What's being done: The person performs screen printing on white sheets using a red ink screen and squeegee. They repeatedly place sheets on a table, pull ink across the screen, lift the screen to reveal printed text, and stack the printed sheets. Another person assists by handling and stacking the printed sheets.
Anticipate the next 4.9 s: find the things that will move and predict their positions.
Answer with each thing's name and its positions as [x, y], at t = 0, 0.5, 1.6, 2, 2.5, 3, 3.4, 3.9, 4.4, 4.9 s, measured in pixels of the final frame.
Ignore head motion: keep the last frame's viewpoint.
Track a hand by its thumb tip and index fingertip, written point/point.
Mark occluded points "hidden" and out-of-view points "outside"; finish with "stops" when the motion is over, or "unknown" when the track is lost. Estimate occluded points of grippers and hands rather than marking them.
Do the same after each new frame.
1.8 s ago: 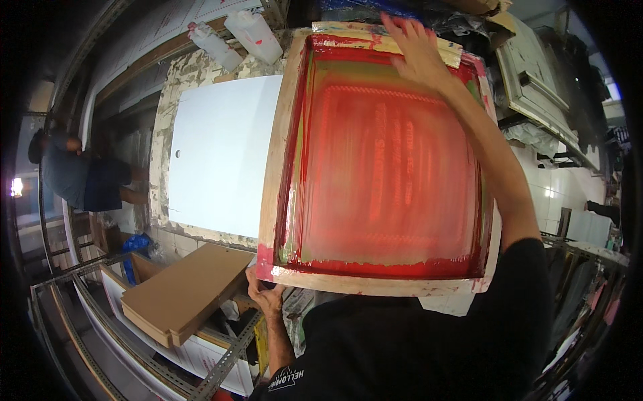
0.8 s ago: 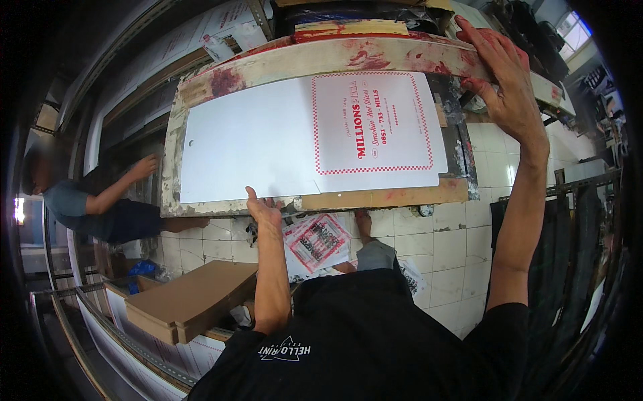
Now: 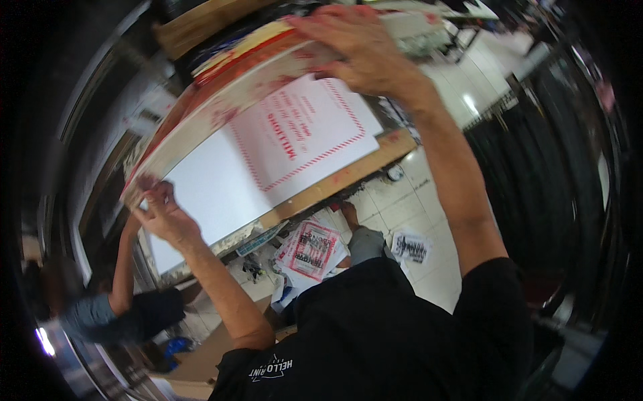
wooden printing screen with red ink: [256, 80] [240, 55] [270, 89] [276, 109] [270, 108] [275, 115] [271, 116] [213, 116] [213, 102] [211, 95]
blank white die-cut sheet: hidden [170, 196] [170, 196] [170, 196] [170, 196] [170, 196] [170, 196] [170, 196] [229, 192] [231, 186]
small dark ink scraper: hidden [386, 176] [457, 136] [424, 41] [373, 79] [364, 80] [324, 75] [331, 63] [308, 22] [307, 18]
left hand: [150, 192]/[138, 184] [141, 203]/[136, 194] [197, 210]/[180, 208] [243, 229]/[222, 225] [242, 228]/[219, 225] [258, 234]/[236, 229] [259, 233]/[235, 229] [202, 204]/[178, 202] [219, 225]/[233, 231] [222, 225]/[229, 223]
right hand: [317, 73]/[293, 21] [393, 175]/[396, 170] [455, 135]/[462, 128] [419, 44]/[421, 25] [363, 74]/[362, 56] [356, 76]/[347, 62] [311, 75]/[300, 61] [300, 68]/[292, 51] [281, 30]/[278, 15] [281, 27]/[278, 10]

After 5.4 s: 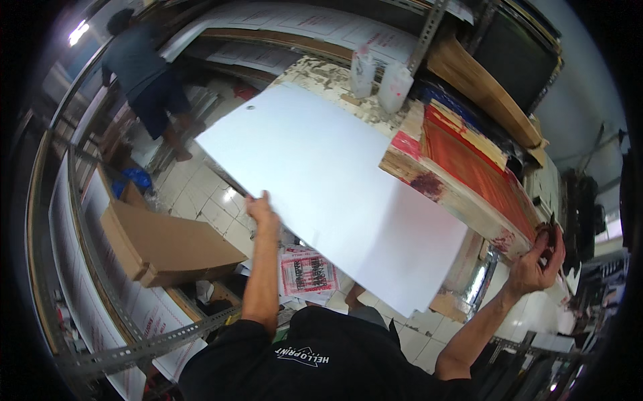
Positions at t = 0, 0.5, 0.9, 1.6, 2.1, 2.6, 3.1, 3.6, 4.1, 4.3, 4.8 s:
wooden printing screen with red ink: [472, 180] [468, 187] [473, 190] [470, 186] [449, 211] [427, 209] [424, 212] [433, 205] [430, 221] [438, 223] [432, 219]
blank white die-cut sheet: [332, 190] [291, 190] [291, 188] [271, 181] [273, 172] stops
small dark ink scraper: [547, 229] [544, 230] [545, 235] [541, 230] [468, 277] [475, 219] [449, 212] stops
small dark hand tool: hidden hidden hidden hidden hidden hidden hidden hidden hidden [406, 306] [470, 328]
left hand: [264, 192]/[252, 189] [209, 175]/[201, 178] [238, 216]/[228, 213] [206, 181]/[198, 175] [358, 253]/[340, 203] [340, 260]/[336, 231] [335, 248]/[333, 230] [328, 233]/[327, 217] [308, 236]/[306, 215] [325, 242]/[317, 208] [312, 246]/[311, 219]
right hand: [546, 232]/[556, 224] [543, 232]/[553, 225] [543, 236]/[553, 229] [540, 235]/[548, 228] [477, 280]/[485, 272] [486, 241]/[495, 227] [491, 323]/[497, 322] [397, 309]/[407, 305] [392, 287]/[399, 279] [414, 301]/[408, 301] [457, 337]/[466, 332]

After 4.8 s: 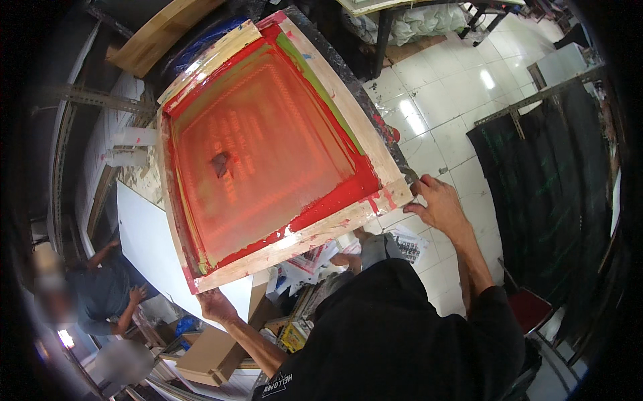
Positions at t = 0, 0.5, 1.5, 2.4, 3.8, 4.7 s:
wooden printing screen with red ink: [259, 150] [264, 153] [267, 139] stops
can of red ink: hidden hidden hidden [388, 140] [419, 139] [464, 133]
small dark hand tool: [415, 187] [363, 225] [408, 297] hidden hidden hidden
left hand: [203, 295]/[193, 277] [220, 283]/[209, 267] [409, 293]/[402, 298] [417, 273]/[410, 277] [408, 275]/[404, 280] [414, 294]/[397, 309]
right hand: [409, 213]/[415, 197] [369, 229]/[360, 214] [404, 232]/[399, 220] [389, 148]/[388, 135] [415, 141]/[418, 131] [464, 131]/[484, 117]

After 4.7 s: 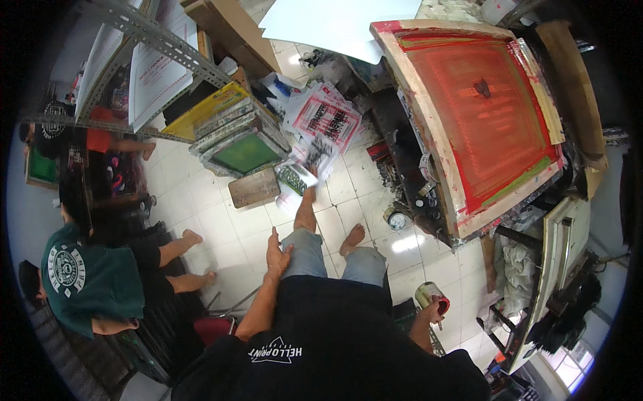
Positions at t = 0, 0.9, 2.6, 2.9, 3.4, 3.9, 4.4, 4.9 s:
can of red ink: [432, 298] [448, 308] [570, 237] [573, 143] [551, 89] [545, 73] [549, 83] [561, 116]
left hand: [292, 246]/[273, 226] [271, 171]/[253, 160] [280, 109]/[275, 100] [270, 122]/[262, 118] [271, 142]/[260, 146] [261, 157]/[255, 159] [259, 158]/[246, 158] [259, 153]/[253, 156]
right hand: [436, 298]/[443, 317] [452, 308]/[456, 331] [552, 229]/[590, 253] [559, 150]/[593, 142] [540, 92]/[556, 75] [533, 72]/[540, 57] [537, 78]/[545, 65] [545, 108]/[558, 97]

